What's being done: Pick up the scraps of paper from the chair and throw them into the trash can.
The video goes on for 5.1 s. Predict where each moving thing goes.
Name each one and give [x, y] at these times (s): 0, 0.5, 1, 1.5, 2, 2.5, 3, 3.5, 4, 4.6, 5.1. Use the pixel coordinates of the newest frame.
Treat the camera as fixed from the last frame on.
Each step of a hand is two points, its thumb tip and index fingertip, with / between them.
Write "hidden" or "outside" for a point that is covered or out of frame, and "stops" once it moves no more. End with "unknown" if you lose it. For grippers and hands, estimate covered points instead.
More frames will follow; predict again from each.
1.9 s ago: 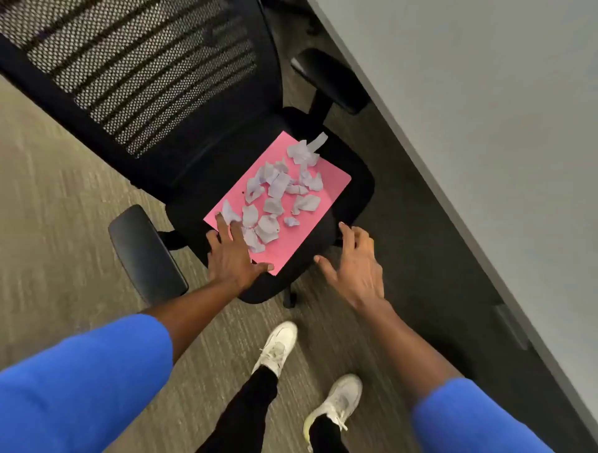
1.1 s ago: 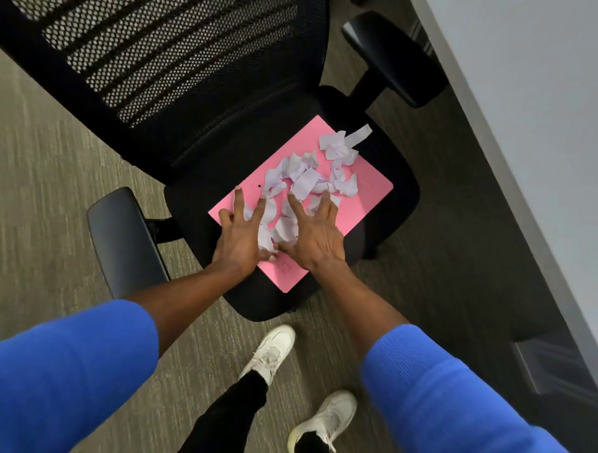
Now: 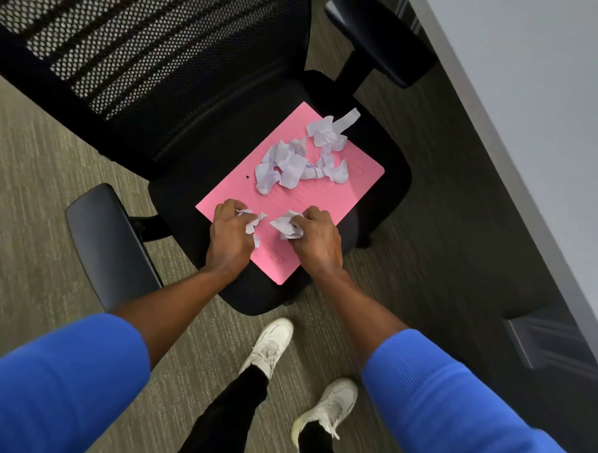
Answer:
bunch of white paper scraps: [251, 225] [333, 271] [414, 361] [450, 401] [457, 386] [460, 406] hidden hidden hidden hidden hidden
bunch of white paper scraps: [288, 225] [375, 290] [447, 390] [475, 425] [469, 420] [462, 414] hidden hidden hidden hidden hidden
bunch of white paper scraps: [280, 165] [280, 165] [280, 165] [280, 165] [280, 165] [280, 165] [280, 165] [280, 165] [280, 165] [290, 163] [279, 190]
bunch of white paper scraps: [329, 169] [329, 169] [329, 169] [329, 169] [329, 169] [329, 169] [329, 169] [329, 169] [329, 169] [308, 172] [307, 195]
left hand: [251, 237]/[254, 217] [332, 275]/[338, 263] [404, 361]/[411, 352] [447, 396]/[446, 387] [459, 403]/[455, 385] [474, 391]/[449, 394] [411, 354]/[406, 349] [338, 233]/[327, 221] [306, 199]/[288, 134] [286, 181]/[293, 162] [279, 197]/[279, 180]
right hand: [296, 232]/[295, 224] [376, 300]/[373, 293] [437, 392]/[445, 387] [463, 424]/[473, 424] [461, 422]/[474, 410] [470, 417]/[479, 405] [437, 384]/[444, 371] [376, 288]/[399, 261] [312, 204]/[329, 157] [301, 181]/[308, 167] [314, 200]/[314, 194]

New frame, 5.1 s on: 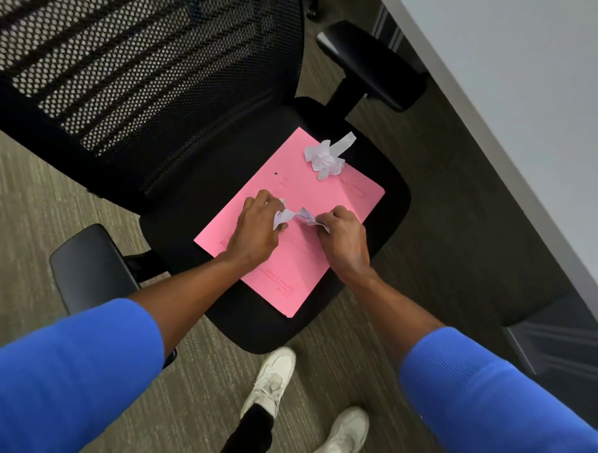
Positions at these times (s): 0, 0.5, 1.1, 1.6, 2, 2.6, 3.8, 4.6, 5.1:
bunch of white paper scraps: [283, 217] [336, 275] [441, 391] [477, 436] [478, 427] [476, 422] hidden hidden hidden
bunch of white paper scraps: [311, 219] [365, 281] [462, 423] outside [499, 439] [479, 428] hidden hidden hidden
bunch of white paper scraps: [323, 159] [323, 159] [323, 159] [323, 159] [323, 159] [323, 159] [323, 159] [315, 167] [325, 201]
white paper strip: [343, 144] [343, 144] [343, 144] [343, 144] [343, 144] [343, 144] [343, 144] [338, 159] [356, 196]
left hand: [284, 224]/[282, 206] [330, 285]/[335, 271] [431, 399]/[436, 380] [478, 445]/[470, 427] [486, 444]/[475, 419] [472, 441]/[465, 428] [327, 193]/[308, 164] [306, 172]/[304, 165] [321, 204]/[316, 203]
right hand: [320, 225]/[319, 219] [367, 289]/[366, 282] [463, 434]/[460, 428] outside [491, 441]/[492, 444] [486, 444]/[484, 435] [379, 235]/[397, 200] [343, 164]/[337, 158] [372, 204]/[367, 197]

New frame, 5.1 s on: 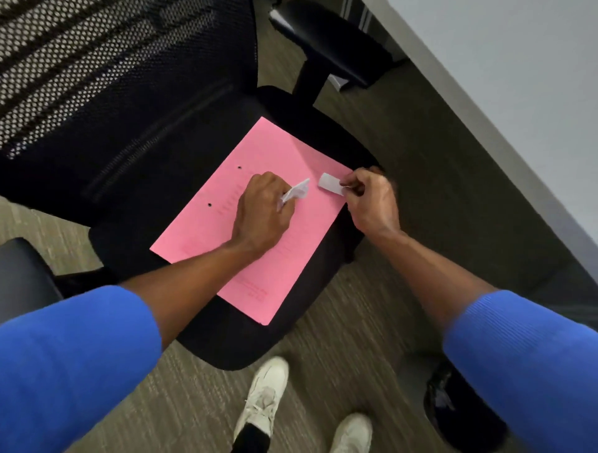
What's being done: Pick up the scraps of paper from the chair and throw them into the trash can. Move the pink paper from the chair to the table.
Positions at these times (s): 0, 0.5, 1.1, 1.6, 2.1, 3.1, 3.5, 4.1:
bunch of white paper scraps: [296, 191] [385, 283] [443, 395] [465, 417] [474, 421] hidden hidden hidden
white paper strip: [331, 184] [420, 305] [474, 421] [487, 442] hidden hidden hidden hidden
left hand: [290, 196]/[286, 195] [385, 293]/[380, 286] [443, 406]/[435, 401] [471, 429]/[453, 417] [464, 447]/[457, 425] [385, 333]/[385, 335] [319, 265]/[317, 267] [223, 216]/[198, 196]
right hand: [347, 190]/[341, 184] [430, 323]/[430, 315] [484, 443]/[487, 437] outside/[499, 452] outside [413, 356]/[413, 344] [348, 297]/[348, 284] [292, 260]/[318, 252]

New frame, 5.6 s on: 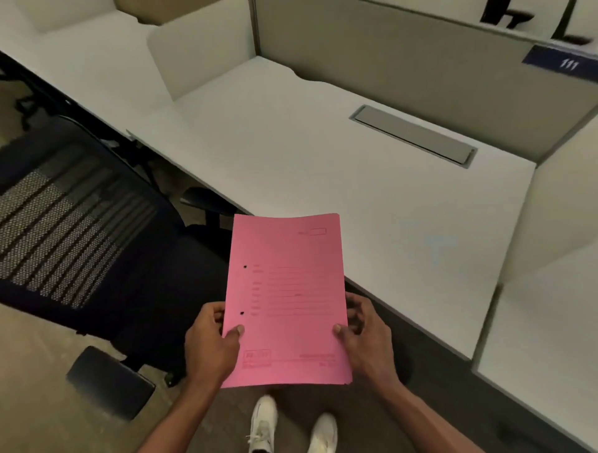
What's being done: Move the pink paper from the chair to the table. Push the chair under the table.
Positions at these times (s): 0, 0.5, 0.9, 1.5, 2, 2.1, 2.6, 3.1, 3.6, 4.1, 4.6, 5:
pink paper folder: [287, 299] [332, 265] [325, 219] [316, 165] [320, 142] [320, 138] [324, 122] [322, 119] [322, 115] [325, 108] stops
left hand: [242, 326]/[230, 309] [287, 287]/[280, 263] [282, 228]/[274, 208] [272, 165]/[271, 149] [282, 142]/[284, 128] [283, 138]/[286, 124] [294, 119]/[296, 111] [296, 110]/[294, 104] [307, 110]/[298, 104] [303, 107]/[294, 102] [286, 131]/[280, 137] [259, 179]/[255, 186]
right hand: [334, 323]/[346, 296] [388, 292]/[402, 266] [368, 233]/[378, 212] [346, 176]/[355, 151] [345, 153]/[353, 130] [345, 150]/[352, 127] [344, 133]/[352, 116] [335, 129]/[342, 116] [335, 125]/[346, 117] [336, 128]/[344, 123] [328, 171]/[327, 159] [314, 191]/[314, 187]

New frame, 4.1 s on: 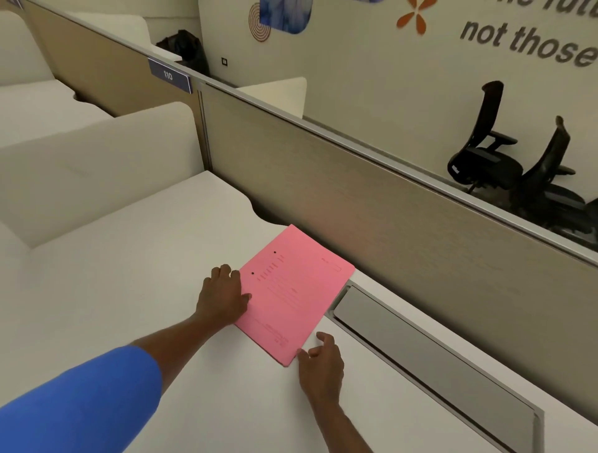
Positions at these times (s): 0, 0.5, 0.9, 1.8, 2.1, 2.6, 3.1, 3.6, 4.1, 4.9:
left hand: [250, 293]/[236, 278] [191, 400]/[176, 412] outside outside unknown
right hand: [301, 350]/[318, 334] outside outside outside unknown

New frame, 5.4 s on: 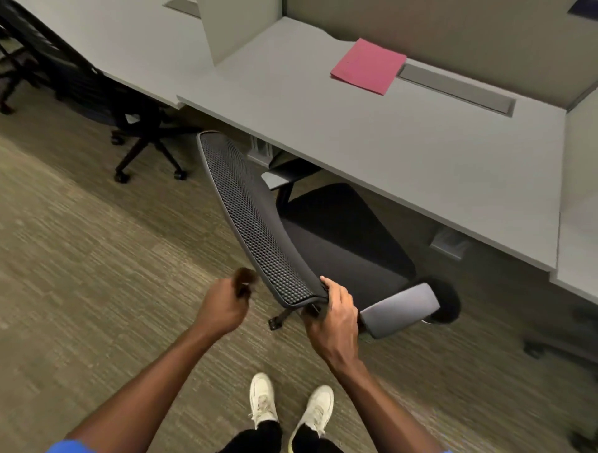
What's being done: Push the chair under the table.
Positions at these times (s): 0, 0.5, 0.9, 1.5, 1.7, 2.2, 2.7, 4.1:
black mesh office chair: [304, 243] [310, 251] [315, 251] [326, 246] [331, 237] [341, 222] [339, 210] [342, 199]
left hand: [245, 287]/[254, 279] [225, 186]/[212, 169] [243, 191]/[242, 185] [254, 188]/[255, 185] [263, 182]/[264, 180] [294, 160]/[287, 162] [298, 142]/[294, 144] [302, 122]/[297, 126]
right hand: [302, 310]/[321, 278] [289, 305]/[322, 280] [342, 279]/[348, 277] [386, 258]/[380, 258] [400, 243]/[392, 246] [425, 202]/[415, 211] [421, 180]/[415, 190] [424, 163]/[415, 171]

